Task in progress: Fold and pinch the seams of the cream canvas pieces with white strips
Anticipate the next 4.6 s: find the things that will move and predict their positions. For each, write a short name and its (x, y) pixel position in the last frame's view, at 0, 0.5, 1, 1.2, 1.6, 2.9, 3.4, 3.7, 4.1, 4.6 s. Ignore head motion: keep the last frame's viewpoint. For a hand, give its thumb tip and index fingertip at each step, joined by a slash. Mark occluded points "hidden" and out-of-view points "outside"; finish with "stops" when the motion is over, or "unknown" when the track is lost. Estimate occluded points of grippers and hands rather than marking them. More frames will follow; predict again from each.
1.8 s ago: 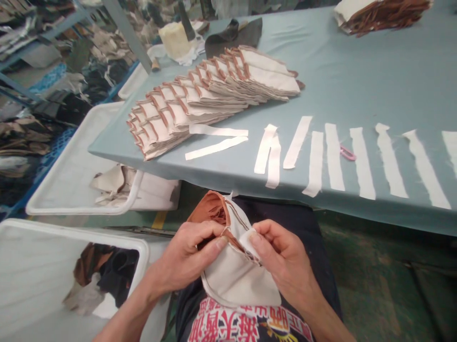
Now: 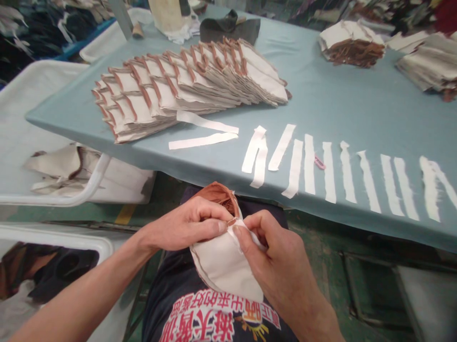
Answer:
cream canvas piece with brown lining: (221, 252) (224, 253) (224, 236) (227, 237) (234, 252) (206, 276) (221, 265) (227, 265) (227, 265) (228, 269)
white fabric strip: (243, 233) (248, 237) (245, 238) (240, 248) (247, 257) (232, 280) (245, 267) (250, 268) (250, 266) (253, 274)
left hand: (232, 233)/(229, 244) (234, 237)/(232, 243) (225, 231)/(229, 246) (225, 232)/(232, 245) (232, 238)/(236, 254) (210, 231)/(213, 237) (223, 223)/(229, 227) (225, 222)/(237, 228) (224, 222)/(245, 229) (229, 225)/(238, 223)
right hand: (240, 227)/(243, 237) (243, 227)/(244, 234) (238, 228)/(243, 239) (230, 231)/(242, 240) (237, 241)/(245, 242) (230, 228)/(247, 242) (242, 219)/(255, 231) (250, 222)/(263, 234) (248, 226)/(257, 231) (253, 231)/(256, 241)

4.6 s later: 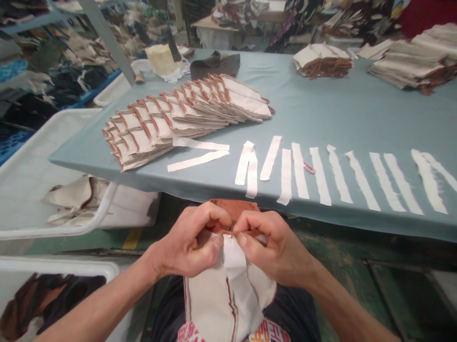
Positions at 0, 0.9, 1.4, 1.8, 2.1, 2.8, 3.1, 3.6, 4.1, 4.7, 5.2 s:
cream canvas piece with brown lining: (218, 277) (225, 285) (227, 275) (221, 274) (229, 268) (240, 287) (241, 291) (236, 286) (222, 271) (214, 273) (215, 275)
white fabric strip: (240, 280) (252, 296) (251, 286) (247, 283) (261, 277) hidden hidden hidden hidden hidden hidden
left hand: (218, 236)/(225, 234) (235, 248)/(231, 253) (235, 243)/(230, 254) (233, 255)/(217, 249) (219, 198)/(214, 233) (241, 264)/(234, 259) (245, 265)/(237, 263) (241, 254)/(230, 254) (240, 239)/(225, 249) (216, 238)/(216, 245) (220, 238)/(217, 249)
right hand: (240, 240)/(243, 249) (248, 247)/(242, 256) (253, 245)/(248, 257) (241, 244)/(266, 266) (263, 240)/(274, 264) (263, 227)/(253, 234) (268, 237)/(257, 241) (253, 238)/(250, 246) (246, 232)/(247, 240) (233, 228)/(230, 243) (234, 236)/(232, 249)

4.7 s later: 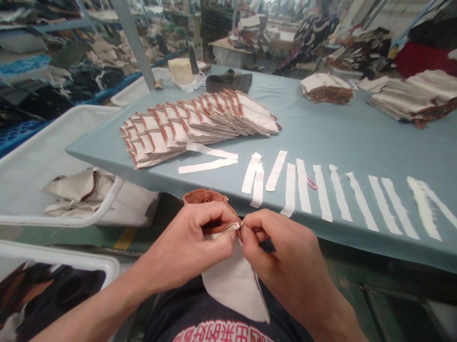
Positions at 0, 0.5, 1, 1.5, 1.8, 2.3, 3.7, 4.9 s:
cream canvas piece with brown lining: (230, 268) (229, 271) (243, 265) (248, 266) (241, 265) (235, 272) (234, 274) (219, 260)
left hand: (232, 236)/(232, 243) (235, 237)/(230, 248) (244, 231)/(244, 246) (250, 234)/(251, 249) (243, 233)/(243, 249) (233, 238)/(231, 253) (230, 241)/(229, 260) (214, 227)/(210, 241)
right hand: (249, 228)/(245, 243) (247, 237)/(245, 249) (259, 233)/(254, 238) (263, 234)/(259, 241) (250, 236)/(252, 245) (249, 239)/(248, 248) (243, 241)/(245, 251) (226, 233)/(225, 243)

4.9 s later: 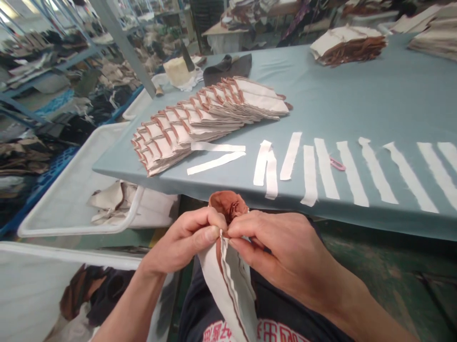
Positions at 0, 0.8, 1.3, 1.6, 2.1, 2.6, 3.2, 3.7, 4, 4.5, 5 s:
cream canvas piece with brown lining: (227, 266) (229, 270) (231, 279) (230, 283) (228, 286) (230, 279) (222, 280) (205, 285) (197, 285) (169, 261) (162, 245)
left hand: (218, 231)/(218, 244) (231, 235)/(225, 254) (237, 241)/(233, 261) (241, 246)/(233, 265) (233, 250)/(225, 262) (239, 248)/(229, 264) (231, 238)/(226, 251) (210, 241)/(200, 249) (204, 249)/(195, 254) (177, 223)/(176, 234) (161, 215)/(158, 225)
right hand: (232, 236)/(232, 246) (251, 238)/(253, 262) (255, 240)/(257, 265) (256, 242)/(257, 259) (248, 259)/(253, 273) (253, 250)/(255, 263) (252, 235)/(253, 249) (220, 247)/(226, 248) (218, 245)/(227, 247) (190, 223)/(196, 224) (179, 216)/(180, 216)

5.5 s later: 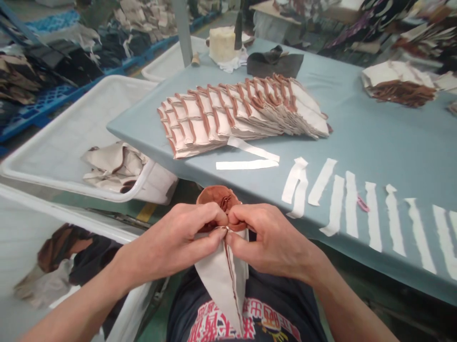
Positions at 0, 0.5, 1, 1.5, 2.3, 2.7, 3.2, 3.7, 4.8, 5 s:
cream canvas piece with brown lining: (225, 261) (238, 250) (233, 224) (222, 218) (225, 227) (225, 227) (230, 227) (234, 244) outside (301, 328)
white fabric strip: (253, 150) (253, 150) (253, 150) (253, 150) (242, 149) (326, 117) (365, 143) (329, 200) (348, 300) (343, 292)
left hand: (216, 228)/(218, 237) (228, 226)/(229, 237) (233, 201)/(235, 207) (213, 199)/(213, 207) (238, 181)/(242, 171) (237, 180)/(241, 168) (237, 179)/(238, 162) (259, 202)/(257, 198) (343, 327)/(297, 304) (328, 303)/(282, 285)
right hand: (232, 234)/(240, 239) (241, 234)/(236, 228) (251, 171)/(249, 164) (235, 157)/(239, 152) (242, 149)/(246, 151) (325, 107)/(319, 124) (413, 109)/(368, 136) (410, 140)/(351, 174) outside/(406, 303) outside/(412, 302)

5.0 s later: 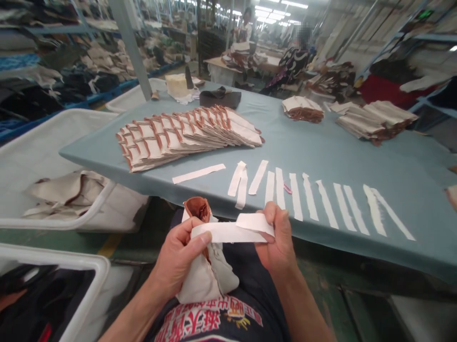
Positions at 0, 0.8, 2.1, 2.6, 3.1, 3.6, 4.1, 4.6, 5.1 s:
cream canvas piece with brown lining: (206, 261) (218, 249) (213, 224) (206, 235) (194, 227) (200, 217) (205, 234) (201, 231) (199, 234)
white fabric strip: (232, 231) (225, 232) (235, 230) (229, 239) (207, 244) (212, 231) (192, 254) (225, 244) (219, 240)
left hand: (215, 234)/(203, 244) (234, 229)/(222, 244) (222, 227)/(229, 229) (204, 234)/(205, 231) (189, 227)/(191, 239) (190, 211)/(194, 221) (189, 235)/(182, 249) (207, 218)/(206, 245) (206, 220)/(191, 244)
right hand: (287, 208)/(269, 226) (245, 235)/(242, 219) (228, 221)/(227, 227) (223, 230)/(226, 243) (203, 234)/(208, 248) (207, 224)/(208, 233) (196, 253)/(198, 263) (222, 234)/(226, 247) (212, 233)/(217, 247)

